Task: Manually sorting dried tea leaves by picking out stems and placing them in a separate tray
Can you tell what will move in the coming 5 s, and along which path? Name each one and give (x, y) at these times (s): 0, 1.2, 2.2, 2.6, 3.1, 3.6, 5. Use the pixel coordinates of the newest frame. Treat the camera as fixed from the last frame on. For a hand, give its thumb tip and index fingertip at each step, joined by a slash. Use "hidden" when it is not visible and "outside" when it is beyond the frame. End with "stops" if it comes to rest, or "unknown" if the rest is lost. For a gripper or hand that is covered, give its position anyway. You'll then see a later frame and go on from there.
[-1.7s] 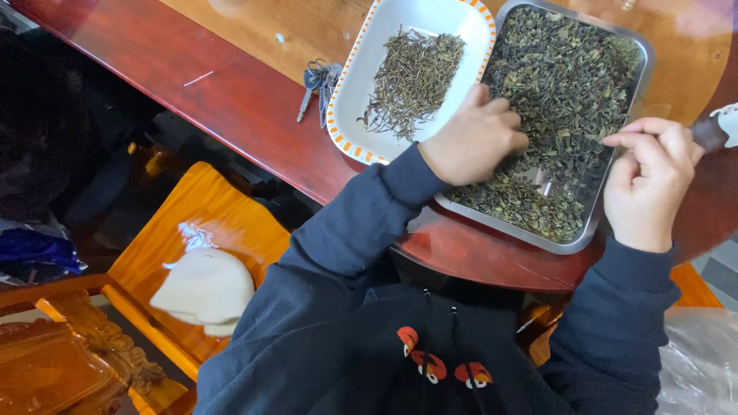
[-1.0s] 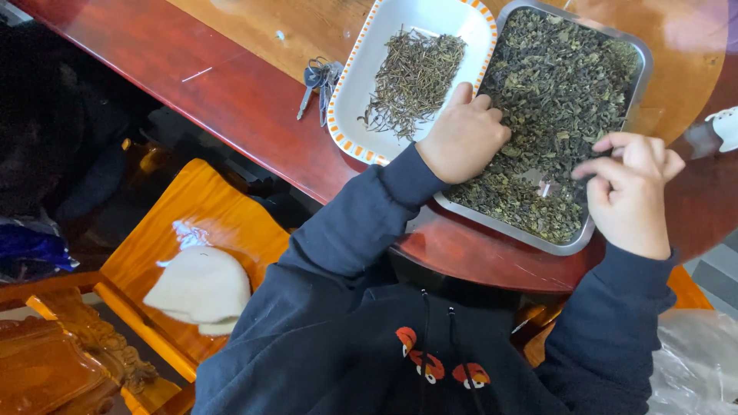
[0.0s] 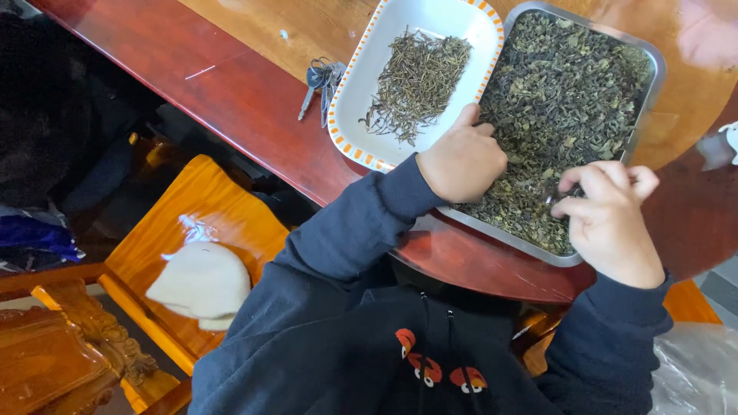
left hand: (479, 167)/(476, 174) (493, 126)/(499, 136) (498, 132)/(503, 140) (546, 165)/(531, 158) (545, 160)/(532, 164) (449, 81)/(455, 90) (500, 112)/(486, 113)
right hand: (579, 202)/(554, 223) (561, 172)/(550, 174) (552, 162)/(547, 168) (548, 164)/(553, 164) (548, 159)/(555, 163) (550, 178)/(543, 174) (573, 170)/(572, 172)

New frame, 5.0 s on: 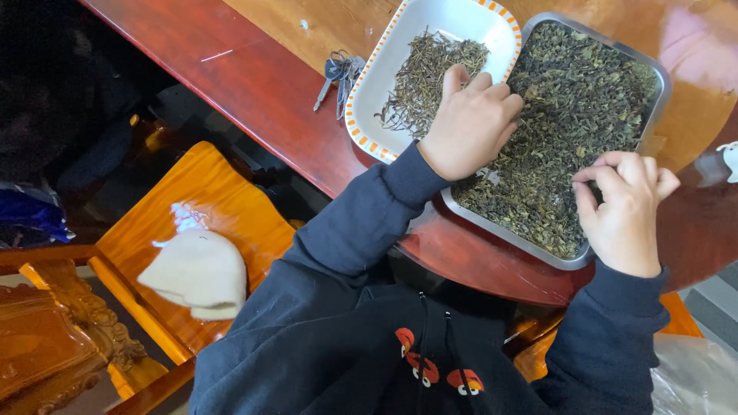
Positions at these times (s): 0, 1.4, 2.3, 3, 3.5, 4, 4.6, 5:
left hand: (516, 120)/(502, 120) (504, 152)/(492, 155) (509, 152)/(496, 158) (505, 159)/(499, 168) (499, 158)/(488, 165) (502, 147)/(490, 153) (472, 172)/(476, 172) (499, 173)/(491, 179)
right hand: (580, 180)/(580, 183) (622, 195)/(582, 184) (611, 194)/(563, 167) (562, 177)/(537, 186) (585, 181)/(553, 191) (578, 182)/(542, 184) (623, 177)/(582, 168) (636, 179)/(595, 172)

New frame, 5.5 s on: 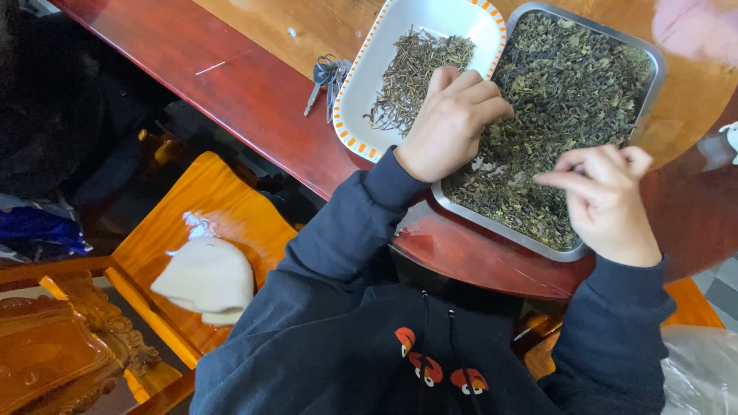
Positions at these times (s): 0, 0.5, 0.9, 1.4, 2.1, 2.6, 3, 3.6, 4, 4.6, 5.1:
left hand: (473, 112)/(507, 115) (465, 103)/(499, 105) (460, 110)/(493, 108) (469, 115)/(488, 127) (484, 132)/(494, 143) (480, 151)/(484, 155) (498, 143)/(486, 150) (464, 95)/(466, 103) (447, 92)/(452, 102) (488, 156)/(480, 159) (482, 152)/(495, 158)
right hand: (570, 172)/(536, 181) (535, 165)/(506, 164) (538, 157)/(503, 159) (526, 161)/(507, 161) (545, 145)/(546, 145) (553, 140)/(554, 141) (554, 139)/(554, 140) (552, 136)/(534, 138) (593, 145)/(566, 157) (535, 167)/(504, 181) (582, 151)/(548, 160)

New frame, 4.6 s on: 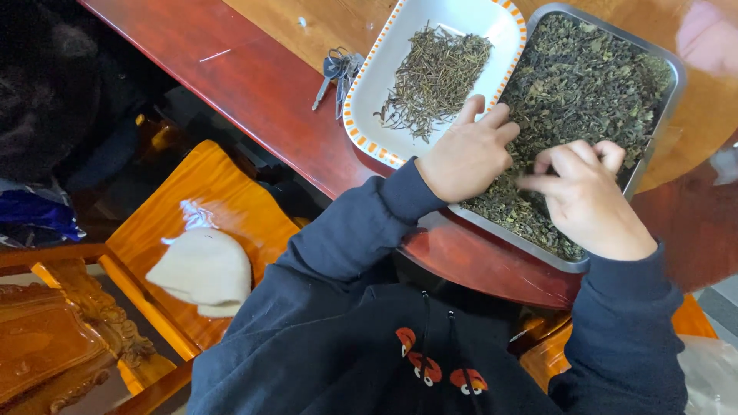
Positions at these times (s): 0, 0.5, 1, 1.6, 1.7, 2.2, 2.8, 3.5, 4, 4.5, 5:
left hand: (501, 163)/(493, 166) (496, 159)/(510, 166) (512, 167)/(507, 174) (492, 140)/(514, 144) (485, 141)/(503, 145) (500, 173)/(493, 179) (523, 202)/(502, 187) (514, 160)/(504, 162) (514, 164)/(502, 165) (517, 165)/(503, 172) (519, 168)/(503, 175)
right hand: (549, 176)/(517, 189) (599, 163)/(564, 170) (572, 184)/(533, 200) (588, 155)/(562, 160) (600, 167)/(567, 183) (586, 208)/(555, 225) (602, 182)/(571, 184) (587, 201)/(568, 216) (589, 190)/(563, 195) (546, 215)/(550, 216) (571, 196)/(574, 202)

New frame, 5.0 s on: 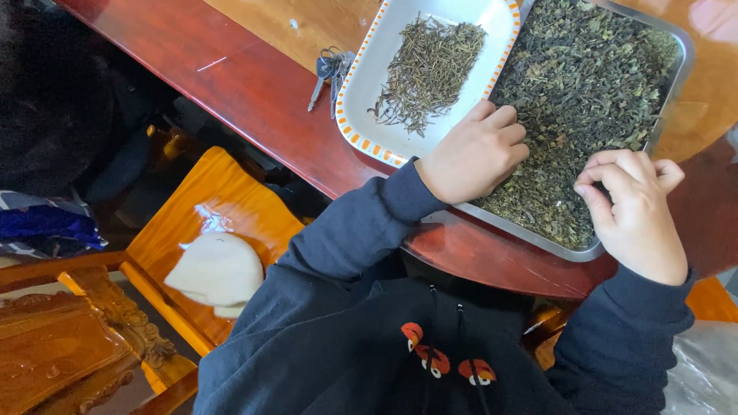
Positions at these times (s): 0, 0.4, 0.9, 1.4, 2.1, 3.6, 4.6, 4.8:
dried tea leaf with stem: (575, 188) (557, 185) (557, 181) hidden hidden hidden hidden hidden
left hand: (520, 155)/(504, 163) (555, 191)/(542, 179) (551, 172)/(542, 174) (546, 176)/(538, 174) (487, 105)/(485, 103) (543, 246)/(532, 205) (531, 235)/(539, 202) (556, 256)/(541, 206)
right hand: (578, 182)/(581, 188) (560, 184)/(565, 186) (562, 183)/(564, 187) (556, 182)/(558, 184) (565, 196)/(565, 202) (602, 160)/(585, 154) (601, 147)/(591, 152) (600, 151)/(595, 154)

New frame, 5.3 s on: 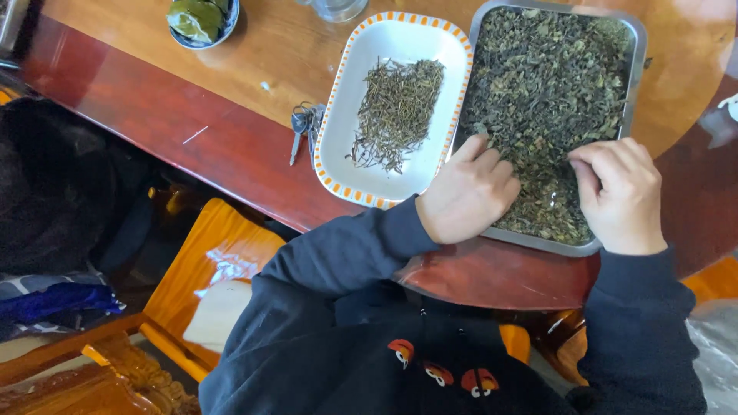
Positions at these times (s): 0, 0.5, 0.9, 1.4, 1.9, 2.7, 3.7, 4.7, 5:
dried tea leaf with stem: hidden hidden hidden (542, 175) (550, 171) (574, 180) (560, 189) (509, 231) hidden
left hand: (511, 173)/(496, 192) (476, 211)/(461, 228) (488, 203)/(486, 202) (480, 167)/(484, 171) (459, 246)/(456, 225) (459, 251)/(471, 242) (427, 224)/(427, 207) (505, 231)/(508, 230) (422, 187)/(435, 189)
right hand: (579, 153)/(574, 160) (556, 180)/(554, 172) (544, 202)/(548, 211) (548, 169)/(550, 175) (555, 163)/(556, 168) (579, 170)/(582, 169) (565, 176)/(565, 181) (515, 224)/(512, 224) (524, 242)/(519, 231)

